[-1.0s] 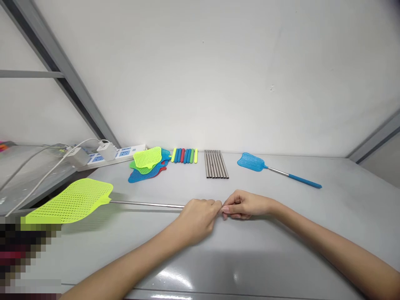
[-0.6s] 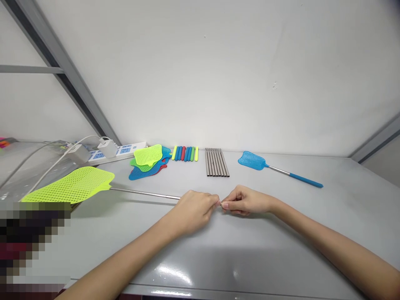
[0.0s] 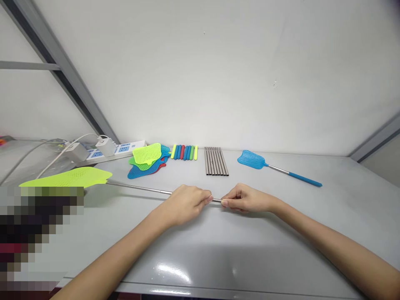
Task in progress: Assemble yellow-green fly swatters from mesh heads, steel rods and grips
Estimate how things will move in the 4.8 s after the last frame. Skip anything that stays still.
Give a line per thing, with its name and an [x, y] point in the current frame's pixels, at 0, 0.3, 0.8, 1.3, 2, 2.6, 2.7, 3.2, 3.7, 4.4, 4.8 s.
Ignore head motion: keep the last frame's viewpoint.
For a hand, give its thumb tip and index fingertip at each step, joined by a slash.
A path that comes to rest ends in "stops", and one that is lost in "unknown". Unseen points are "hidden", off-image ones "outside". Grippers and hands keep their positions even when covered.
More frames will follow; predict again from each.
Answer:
left hand: [211, 198]/[202, 207] [211, 199]/[202, 207] [219, 204]/[211, 208] [208, 207]/[212, 210] [212, 196]/[204, 204] [213, 194]/[201, 203] [213, 195]/[201, 203] [214, 199]/[204, 206] [217, 205]/[207, 208] [210, 206]/[209, 210] [207, 202]/[205, 206]
right hand: [226, 205]/[241, 209] [227, 205]/[237, 213] [226, 203]/[227, 214] [225, 207]/[236, 216] [222, 201]/[238, 206] [224, 201]/[241, 206] [225, 202]/[240, 206] [226, 204]/[242, 210] [223, 202]/[234, 211] [221, 204]/[232, 217] [218, 206]/[229, 216]

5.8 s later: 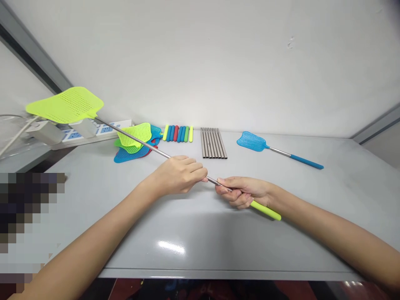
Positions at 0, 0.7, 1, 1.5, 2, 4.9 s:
yellow-green fly swatter with steel rod: [156, 150] [152, 150] [156, 155] [160, 164] [163, 167] [166, 180]
left hand: [205, 176]/[197, 177] [207, 179]/[192, 175] [205, 180]/[193, 177] [208, 184]/[196, 183] [211, 186]/[197, 187] unknown
right hand: [217, 181]/[227, 191] [221, 181]/[229, 192] [220, 181]/[229, 192] [222, 184]/[232, 195] [221, 184]/[230, 195] [221, 191]/[233, 201]

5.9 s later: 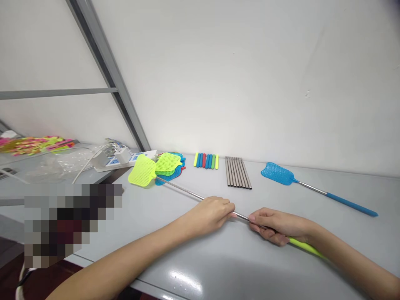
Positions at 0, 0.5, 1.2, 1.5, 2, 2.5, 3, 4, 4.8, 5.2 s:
yellow-green fly swatter with steel rod: [198, 197] [193, 205] [197, 184] [197, 189] [197, 191] [197, 192] [200, 186] [198, 186] [198, 192] [199, 192]
left hand: [237, 216]/[227, 218] [233, 221]/[227, 225] [239, 212]/[225, 205] [239, 214]/[227, 210] [238, 216]/[227, 213] [238, 215]/[227, 214] [237, 209]/[225, 207] [238, 206]/[223, 204] [239, 209]/[224, 209] [239, 209]/[224, 210]
right hand: [250, 216]/[262, 231] [250, 224]/[263, 238] [249, 211]/[262, 224] [248, 212]/[262, 227] [248, 213]/[261, 227] [248, 213]/[260, 227] [247, 210]/[258, 224] [251, 207]/[262, 218] [251, 210]/[261, 222] [251, 210]/[262, 223]

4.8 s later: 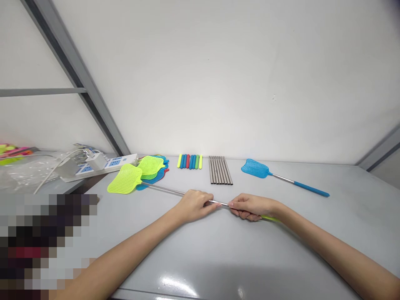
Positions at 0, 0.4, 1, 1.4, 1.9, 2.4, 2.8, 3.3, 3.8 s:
yellow-green fly swatter with steel rod: [181, 193] [181, 193] [181, 193] [181, 193] [182, 190] [179, 186] stops
left hand: [219, 205]/[206, 207] [219, 205]/[207, 208] [220, 204]/[207, 208] [220, 204]/[207, 208] [217, 203]/[206, 205] [212, 199]/[201, 200] [209, 197]/[197, 198] [207, 196]/[195, 196] [204, 193]/[192, 195]

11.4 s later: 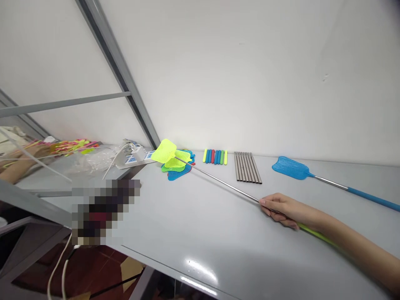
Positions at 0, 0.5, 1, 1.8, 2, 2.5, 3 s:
yellow-green fly swatter with steel rod: [215, 178] [210, 181] [205, 188] [205, 189] [203, 189] [200, 183] [200, 177]

